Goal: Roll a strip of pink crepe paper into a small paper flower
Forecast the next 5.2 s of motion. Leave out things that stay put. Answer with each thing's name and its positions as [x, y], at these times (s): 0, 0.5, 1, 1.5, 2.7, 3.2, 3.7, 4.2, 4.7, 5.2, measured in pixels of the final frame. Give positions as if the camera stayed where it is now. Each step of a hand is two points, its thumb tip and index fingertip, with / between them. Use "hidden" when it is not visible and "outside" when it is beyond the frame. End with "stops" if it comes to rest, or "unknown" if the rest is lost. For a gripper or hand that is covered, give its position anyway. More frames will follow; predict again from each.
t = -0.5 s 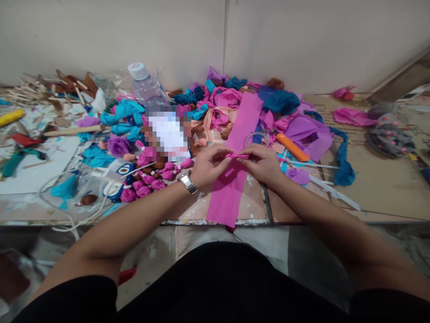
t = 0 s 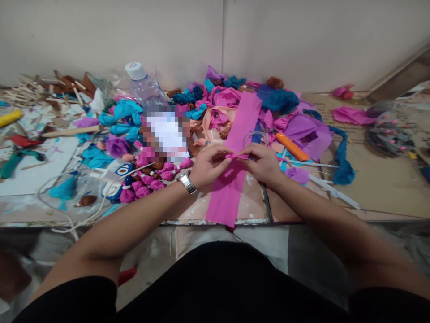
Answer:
left hand: [232, 159]/[234, 153] [232, 160]/[236, 155] [233, 161]/[235, 155] [234, 161]/[236, 156] [234, 161]/[234, 152] [229, 153]/[228, 148] [231, 155]/[230, 152] [231, 155]/[228, 152] [230, 156]/[229, 154] [227, 153]/[225, 149]
right hand: [236, 158]/[236, 157] [236, 158]/[236, 158] [237, 158]/[236, 158] [236, 160]/[236, 160] [236, 159]/[238, 158] [233, 166]/[235, 147] [236, 165]/[232, 164] [236, 164]/[232, 163] [239, 160]/[230, 160] [237, 158]/[236, 151]

